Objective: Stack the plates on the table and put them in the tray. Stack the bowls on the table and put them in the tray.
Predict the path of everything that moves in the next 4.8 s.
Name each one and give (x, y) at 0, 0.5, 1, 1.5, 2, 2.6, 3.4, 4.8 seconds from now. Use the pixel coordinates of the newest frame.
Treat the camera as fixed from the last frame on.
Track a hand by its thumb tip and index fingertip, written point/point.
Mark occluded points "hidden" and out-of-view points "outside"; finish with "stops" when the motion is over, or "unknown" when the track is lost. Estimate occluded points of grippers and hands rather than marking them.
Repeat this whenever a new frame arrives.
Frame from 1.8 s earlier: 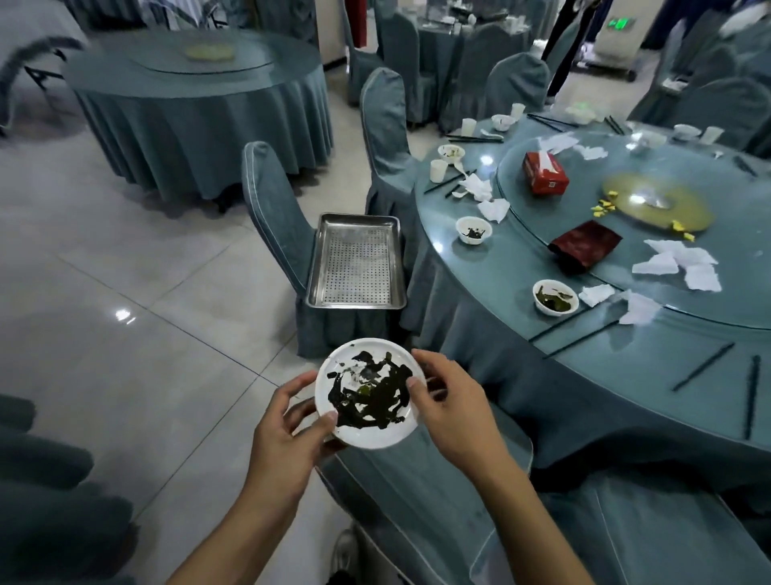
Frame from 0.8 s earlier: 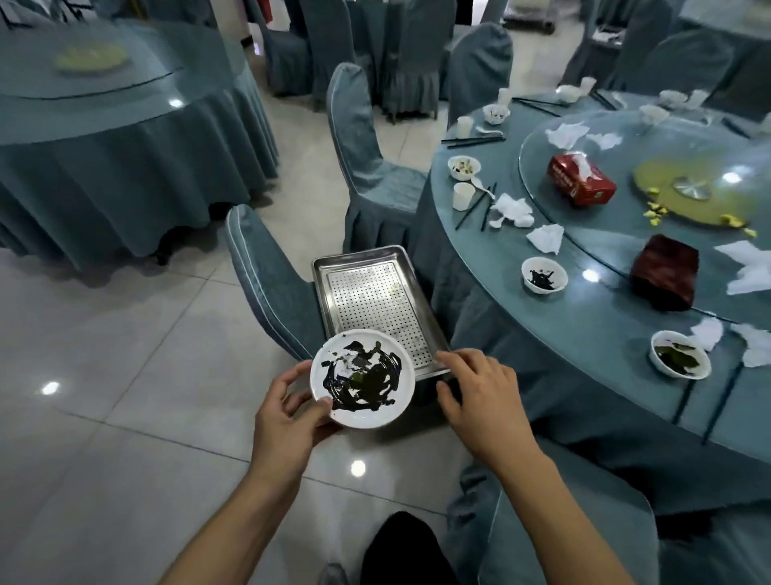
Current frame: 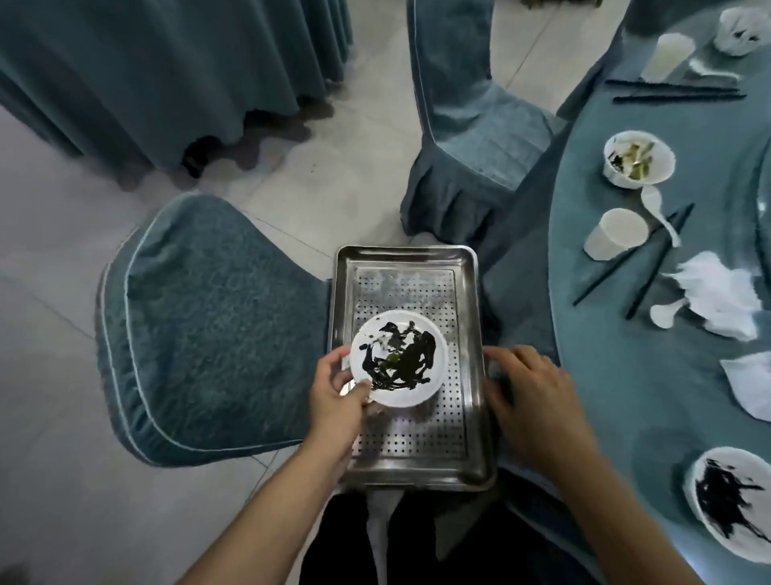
stack of dirty white plates: (399, 358) (386, 298) stops
white bowl coated with green sauce: outside outside outside outside outside outside outside (587, 527)
left hand: (367, 387)/(353, 349) (371, 313)/(361, 291) (371, 307)/(364, 290) (409, 302)/(413, 278) (516, 332)/(530, 302) (708, 538)/(729, 506) (702, 503)/(702, 433) (544, 547)/(556, 490)
right hand: (488, 389)/(483, 356) (433, 327)/(431, 306) (428, 313)/(428, 291) (451, 305)/(453, 278) (569, 340)/(577, 305) outside outside (664, 563)/(682, 533)

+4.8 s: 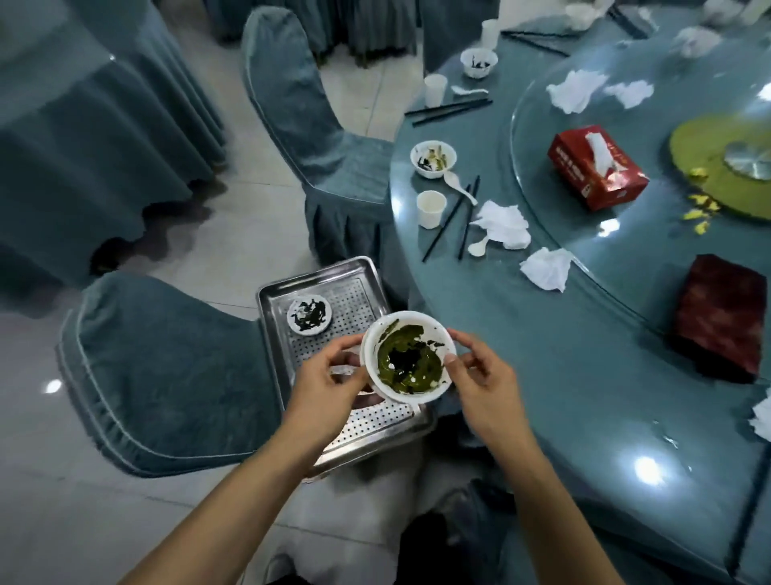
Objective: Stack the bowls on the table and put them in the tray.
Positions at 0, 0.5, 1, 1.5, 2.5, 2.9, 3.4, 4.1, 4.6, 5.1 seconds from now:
white bowl coated with green sauce: (408, 357) (83, 415) outside outside (136, 65) (237, 54) (322, 51) (346, 47) (332, 31) hidden
white bowl with yellow-green and dark scraps: (432, 158) (432, 158) (432, 158) (432, 158) (432, 158) (432, 158) (432, 158) (435, 155) (383, 37) outside
left hand: (378, 368)/(376, 337) (15, 444)/(13, 391) outside outside (110, 65)/(120, 31) (210, 44)/(226, 15) (297, 31)/(318, 6) (328, 38)/(349, 13) (312, 18)/outside outside
right hand: (446, 355)/(441, 332) (132, 412)/(124, 385) (44, 328)/(41, 304) (38, 215)/(35, 196) (194, 112)/(208, 102) (277, 103)/(294, 96) (364, 125)/(381, 127) (420, 163)/(435, 173) (382, 49)/(389, 37) outside

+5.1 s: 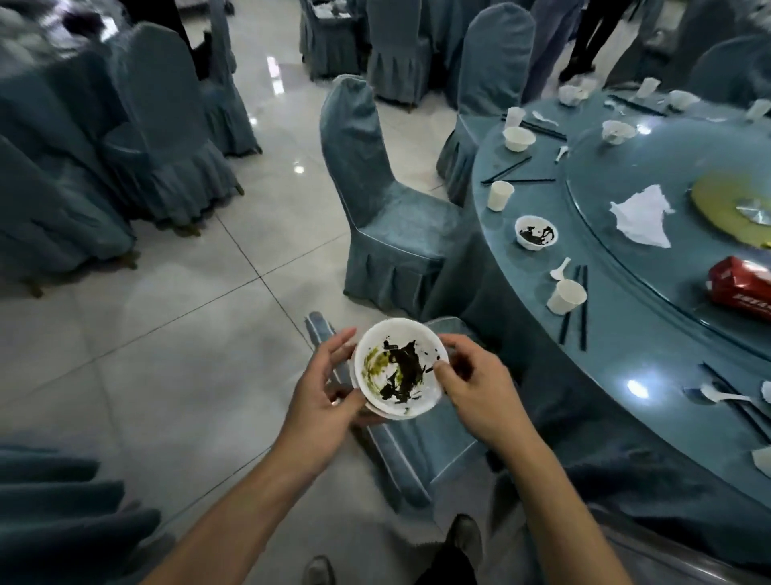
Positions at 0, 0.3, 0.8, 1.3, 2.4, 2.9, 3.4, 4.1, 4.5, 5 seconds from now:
white bowl with yellow-green and dark scraps: (400, 368) (304, 351) (290, 236) (325, 160) (485, 214) (496, 218) hidden hidden hidden hidden
white bowl with black sauce splatter: (535, 233) (535, 233) (535, 233) (535, 233) (535, 233) (554, 228) (498, 222) (445, 144) (365, 80) (351, 53)
left hand: (378, 391)/(362, 328) (268, 372)/(259, 315) (264, 241)/(262, 197) (305, 165)/(313, 132) (469, 211)/(487, 198) (481, 211)/(492, 204) (482, 215)/(493, 207) (426, 142)/(446, 123) (348, 79)/(362, 59) (335, 49)/(348, 34)
right hand: (433, 362)/(426, 340) (333, 335)/(325, 328) (313, 224)/(314, 215) (378, 189)/(388, 177) (526, 244)/(533, 250) (551, 240)/(553, 242) (513, 228)/(520, 233) (466, 149)/(467, 146) (391, 96)/(401, 93) (370, 80)/(382, 80)

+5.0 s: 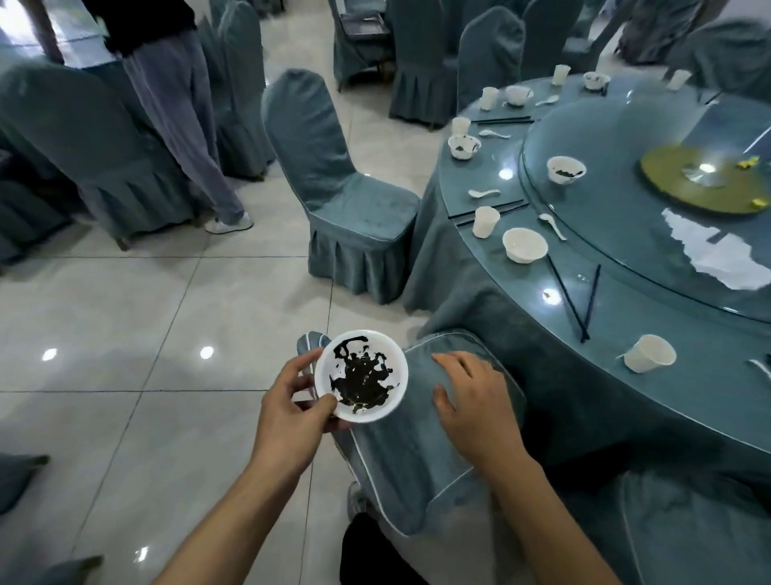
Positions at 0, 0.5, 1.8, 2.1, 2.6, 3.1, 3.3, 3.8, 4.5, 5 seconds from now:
white bowl with black sauce splatter: (361, 375) (348, 248) (452, 164) (463, 161) (468, 166) hidden hidden hidden hidden hidden
clean-looking white bowl: (525, 245) (525, 245) (525, 245) (526, 253) (537, 218) (473, 172) (471, 176) (471, 175) hidden hidden
white bowl with olive and dark sauce: (566, 170) (566, 170) (566, 170) (566, 170) (566, 170) (566, 170) (566, 170) (563, 164) (471, 165) (461, 162)
left hand: (332, 401)/(329, 351) (324, 256)/(330, 220) (435, 162)/(449, 146) (447, 158)/(459, 146) (451, 167)/(462, 154) (453, 159)/(463, 155) (456, 165)/(464, 153) (455, 165)/(465, 153) (456, 163)/(462, 154) (445, 162)/(451, 149)
right hand: (439, 387)/(440, 362) (405, 278)/(410, 264) (504, 231)/(513, 232) (527, 249)/(541, 258) (539, 216)/(542, 218) (487, 165)/(489, 169) (507, 163)/(512, 169) (557, 173)/(565, 172) (488, 162)/(485, 168) (472, 150)/(475, 150)

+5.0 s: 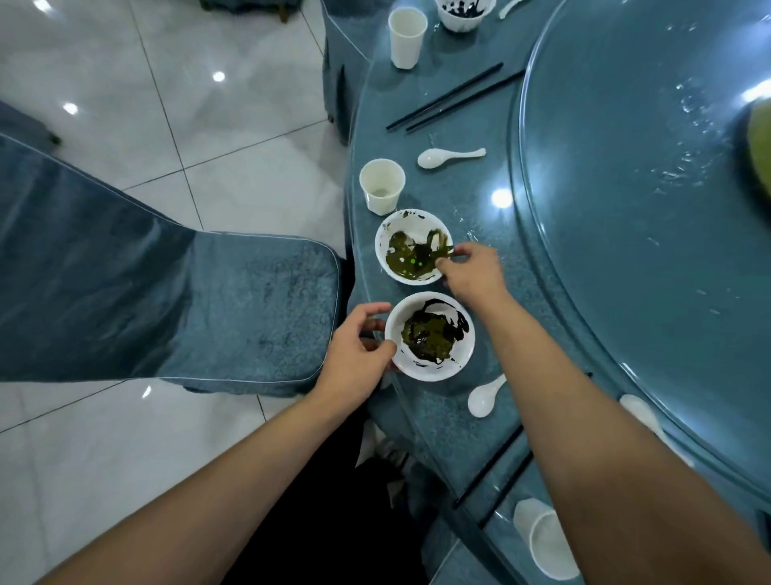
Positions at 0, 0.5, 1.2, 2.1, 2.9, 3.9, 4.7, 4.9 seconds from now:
white bowl with speckled green sauce: (413, 246) (435, 336) (373, 349) outside outside outside outside outside
left hand: (391, 344)/(394, 307) (392, 330)/(396, 306) (333, 372)/(332, 315) outside outside outside outside outside
right hand: (434, 259)/(440, 255) (469, 341)/(478, 323) (425, 346)/(420, 344) outside outside outside outside outside

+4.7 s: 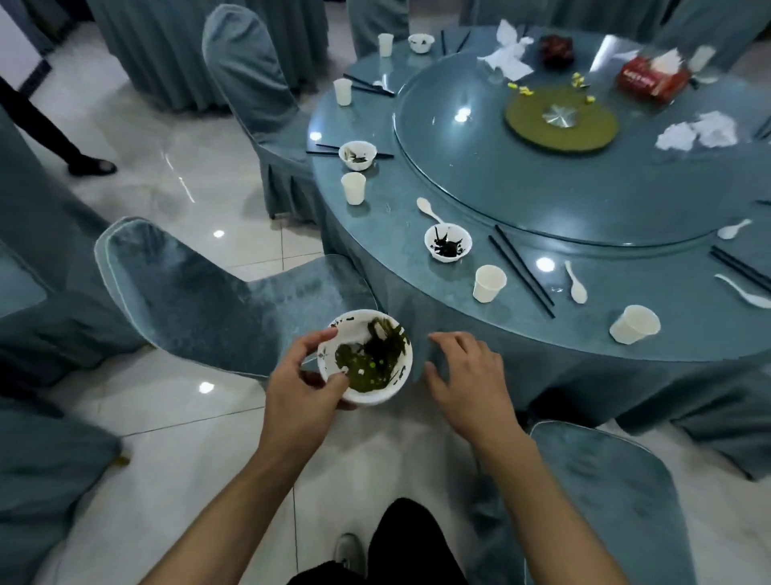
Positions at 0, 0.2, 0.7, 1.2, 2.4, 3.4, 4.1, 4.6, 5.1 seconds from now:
white bowl with speckled green sauce: (365, 356) (370, 304) (398, 241) (404, 242) hidden hidden hidden hidden hidden
white bowl with black scraps: (448, 242) (448, 242) (448, 242) (448, 242) (402, 244) (363, 231) (364, 227) hidden hidden
white bowl with green vegetable scraps: (357, 154) (357, 154) (357, 154) (357, 154) (357, 154) (357, 154) (372, 155) (365, 219) (338, 221)
left hand: (347, 379)/(341, 334) (352, 323)/(350, 283) (383, 255)/(384, 230) (388, 256)/(392, 232) (376, 239)/(379, 233) (345, 236)/(341, 219) (340, 231)/(342, 217) (351, 233)/(342, 216) (324, 238)/(319, 209)
right hand: (429, 365)/(433, 340) (433, 314)/(439, 298) (470, 245)/(477, 238) (476, 257)/(480, 255) (422, 225)/(422, 224) (372, 153)/(382, 166) (396, 163)/(392, 155) (385, 214)/(385, 215) (358, 217)/(358, 217)

